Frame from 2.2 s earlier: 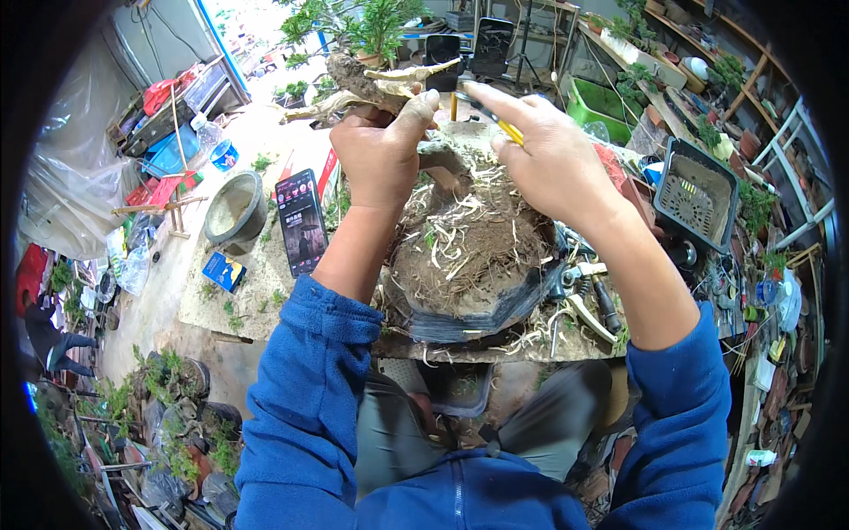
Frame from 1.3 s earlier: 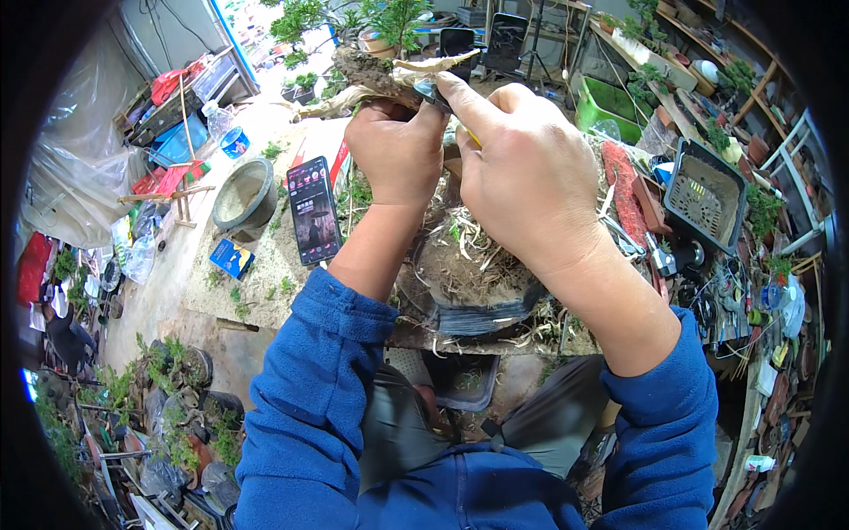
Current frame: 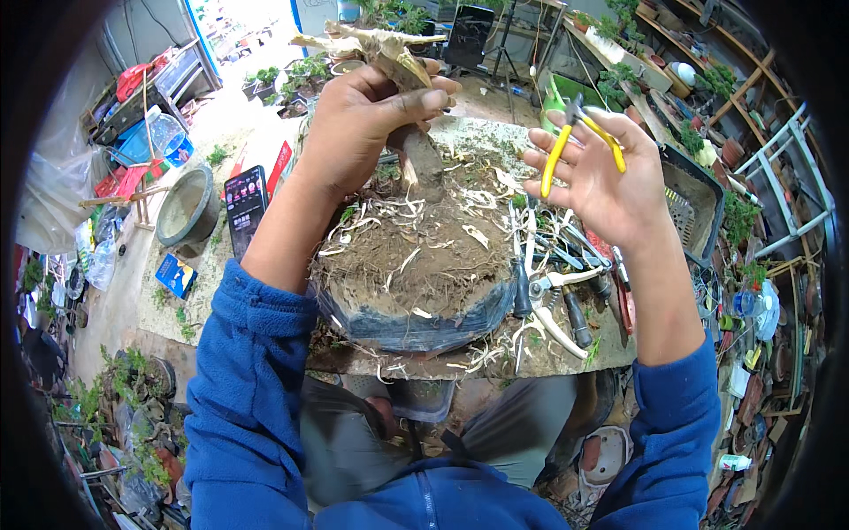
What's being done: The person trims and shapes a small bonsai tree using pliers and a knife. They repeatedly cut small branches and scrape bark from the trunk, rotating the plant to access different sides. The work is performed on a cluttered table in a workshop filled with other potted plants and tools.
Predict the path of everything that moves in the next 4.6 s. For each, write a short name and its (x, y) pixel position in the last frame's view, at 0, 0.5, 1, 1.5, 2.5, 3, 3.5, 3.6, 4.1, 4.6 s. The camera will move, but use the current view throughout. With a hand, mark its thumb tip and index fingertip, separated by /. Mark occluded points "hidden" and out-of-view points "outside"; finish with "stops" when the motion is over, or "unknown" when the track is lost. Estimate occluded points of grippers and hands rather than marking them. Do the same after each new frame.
bonsai tree with wrapped root ball: (424, 201) (426, 203) (426, 201) (429, 200) (438, 215) (440, 221) (439, 221) (434, 225) (417, 224) (412, 198)
yellow-handled pliers: (578, 130) (468, 110) (460, 107) (489, 98) (460, 104) (446, 118) (481, 128) (487, 135) (559, 143) (549, 157)
left hand: (439, 96)/(437, 71) (439, 100)/(431, 94) (437, 101)/(430, 96) (439, 95)/(431, 91) (412, 100)/(405, 99) (405, 111)/(399, 106) (406, 115)/(384, 131) (397, 119)/(372, 141) (380, 143)/(362, 159) (405, 105)/(409, 98)
right hand: (593, 110)/(549, 117) (464, 123)/(449, 67) (458, 114)/(433, 59) (459, 117)/(463, 63) (437, 122)/(431, 79) (426, 133)/(424, 72) (458, 158)/(455, 94) (465, 167)/(458, 100) (533, 165)/(523, 76) (525, 178)/(516, 112)

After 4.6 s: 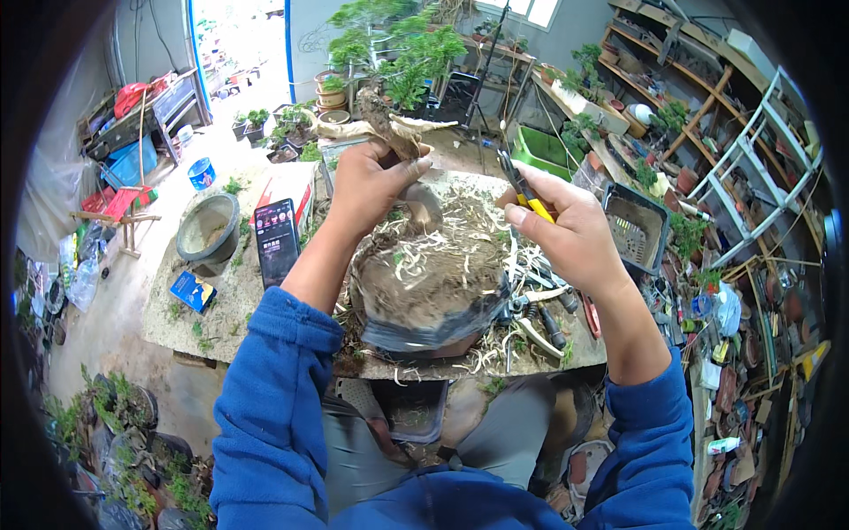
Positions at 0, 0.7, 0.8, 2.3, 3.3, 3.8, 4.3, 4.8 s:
bonsai tree with wrapped root ball: (424, 232) (427, 233) (428, 232) (417, 254) (409, 258) (410, 258) (403, 257) (410, 254)
yellow-handled pliers: (527, 199) (550, 227) (550, 226) (469, 175) (462, 174) (465, 175) (461, 171) (446, 177)
left hand: (424, 161)/(424, 155) (449, 165)/(428, 151) stops
right hand: (512, 213)/(505, 169) (543, 224)/(534, 216) (542, 224)/(533, 213) (487, 146)/(436, 144) (483, 149)/(431, 146) (488, 150)/(435, 143) (482, 148)/(435, 141) (445, 155)/(422, 151)

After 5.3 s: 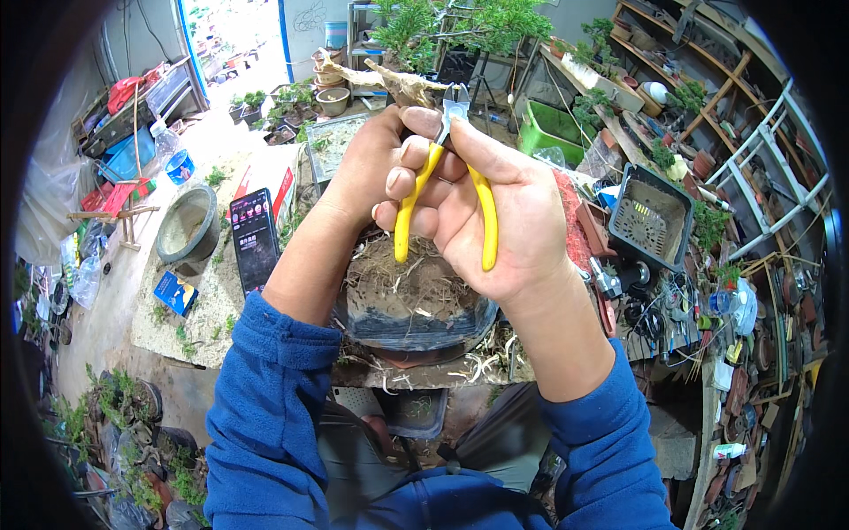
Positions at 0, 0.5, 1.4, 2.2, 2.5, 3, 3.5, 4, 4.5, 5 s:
bonsai tree with wrapped root ball: (389, 252) (388, 253) (422, 224) (424, 223) (423, 223) (425, 224) (421, 238) (419, 231) (404, 238) (407, 240)
yellow-handled pliers: (446, 156) (431, 171) (511, 149) (487, 144) (478, 126) (482, 161) (468, 151) (456, 170) (452, 154) (464, 154)
right hand: (473, 121)/(414, 116) (433, 136)/(399, 136) (452, 135)/(496, 159) (459, 134)/(468, 159) (462, 146)/(472, 151) (468, 134)/(435, 131) (475, 111)/(424, 118) (441, 129)/(429, 154) (461, 121)/(426, 123) (473, 111)/(415, 112)

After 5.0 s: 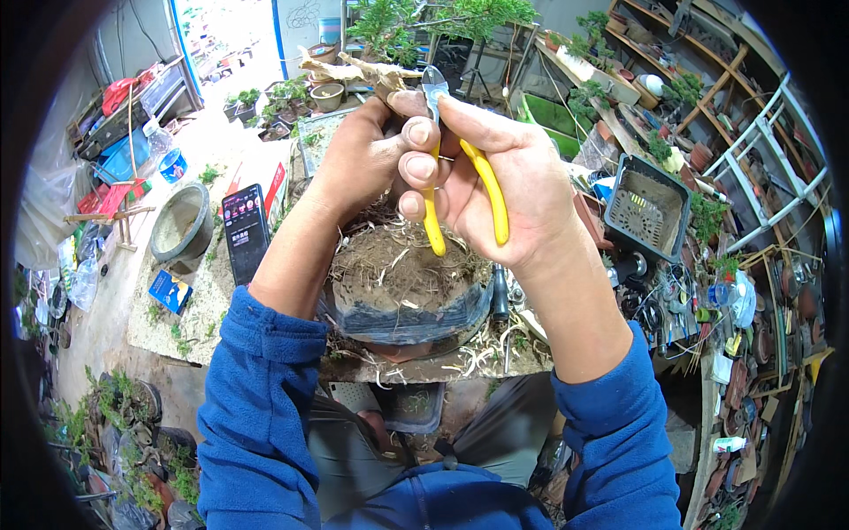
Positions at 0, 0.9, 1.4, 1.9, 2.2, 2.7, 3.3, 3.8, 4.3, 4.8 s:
bonsai tree with wrapped root ball: (398, 232) (419, 213) (411, 210) (409, 212) (400, 212) (388, 212) (402, 212) (411, 210) stops
yellow-handled pliers: (452, 143) (513, 149) (485, 89) (504, 104) (534, 228) (557, 242) (581, 257) stops
black-handled carving knife: (499, 282) (499, 282) (499, 282) (499, 282) (499, 282) (499, 282) (489, 255) (546, 250) (535, 226) (495, 191)
left hand: (425, 132)/(416, 115) (452, 143)/(453, 120) (433, 136)/(429, 126) (437, 137)/(440, 119) (419, 133)/(429, 109) (394, 128)/(400, 105) (407, 107)/(378, 105) (398, 85)/(371, 65) (402, 87)/(387, 63) (391, 87)/(354, 67)
right hand: (461, 99)/(402, 102) (479, 109)/(470, 110) (430, 78)/(432, 74) (455, 89)/(458, 96) (490, 189)/(503, 196) (541, 250)/(548, 231) (485, 267)/(493, 243) (560, 289)/(556, 221) (546, 256)/(522, 185) (490, 207)/(466, 147)

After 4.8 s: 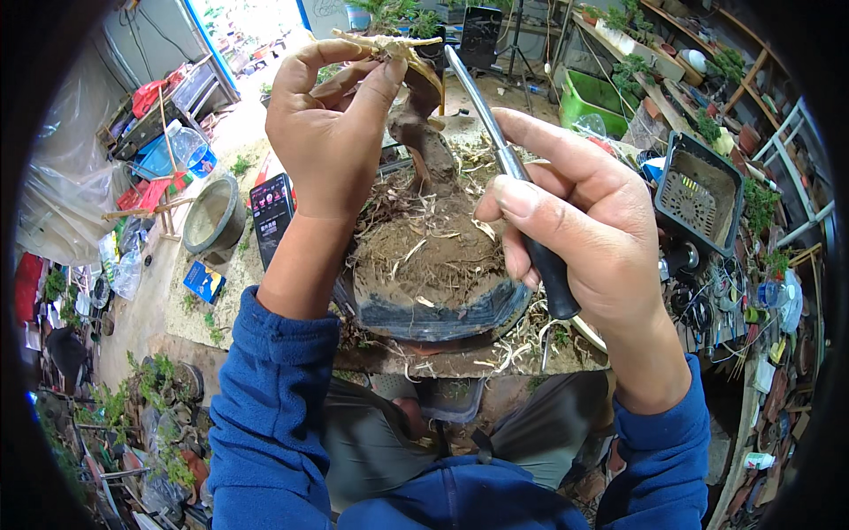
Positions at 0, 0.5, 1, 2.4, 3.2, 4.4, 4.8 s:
bonsai tree with wrapped root ball: (438, 196) (437, 191) (519, 161) (448, 233) (459, 231) (461, 230) (452, 236)
yellow-handled pliers: (628, 247) (628, 247) (628, 247) (499, 37) (445, 57) (460, 63) (522, 141)
black-handled carving knife: (515, 172) (481, 150) (454, 213) (438, 145) (461, 153) (463, 152) (449, 155)
left hand: (399, 63)/(357, 46) (388, 69)/(379, 36) (470, 85)/(467, 151) (411, 8)/(444, 29) (452, 5)/(479, 31) (454, 7)/(481, 32) (435, 8)/(462, 32)
right hand: (513, 191)/(487, 122) (482, 180)/(469, 111) (442, 282)/(466, 202) (596, 53)/(564, 26) (591, 66)/(608, 73) (599, 90)/(610, 108) (547, 151)/(528, 73)

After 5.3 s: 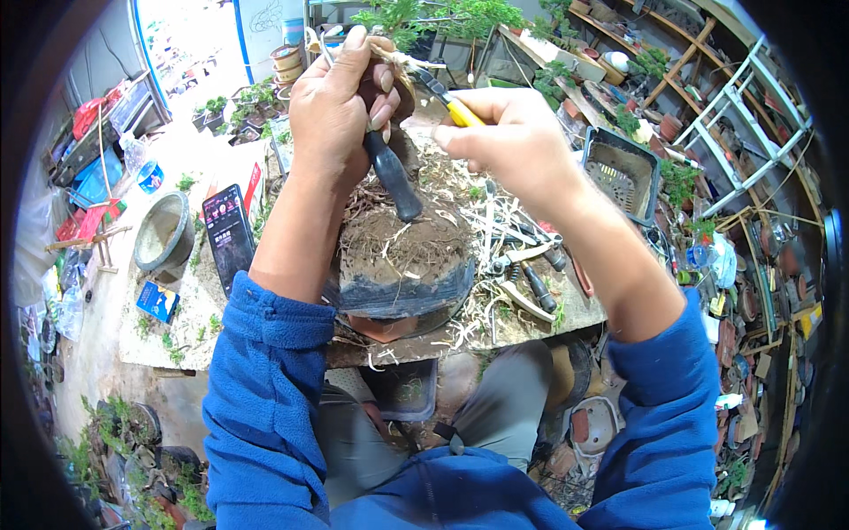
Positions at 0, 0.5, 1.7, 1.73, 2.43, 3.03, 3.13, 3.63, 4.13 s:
bonsai tree with wrapped root ball: (402, 223) (407, 196) (410, 193) (410, 192) (404, 191) stops
yellow-handled pliers: (458, 110) (448, 122) (447, 107) (447, 106) (457, 107) (465, 45) (457, 44) (419, 55) (458, 83)
black-handled carving knife: (374, 143) (364, 148) (358, 148) (357, 148) (347, 153) stops
left hand: (355, 33)/(387, 49) (342, 37)/(372, 51) (337, 35)/(371, 47) (336, 35)/(369, 48) (322, 41)/(355, 54) stops
right hand: (443, 136)/(443, 129) (458, 129)/(454, 115) (440, 114)/(438, 93) (440, 112)/(437, 87) (445, 130)/(420, 105) (485, 70)/(439, 36) (482, 65)/(437, 33) (470, 71)/(468, 53) (436, 103)/(438, 114)

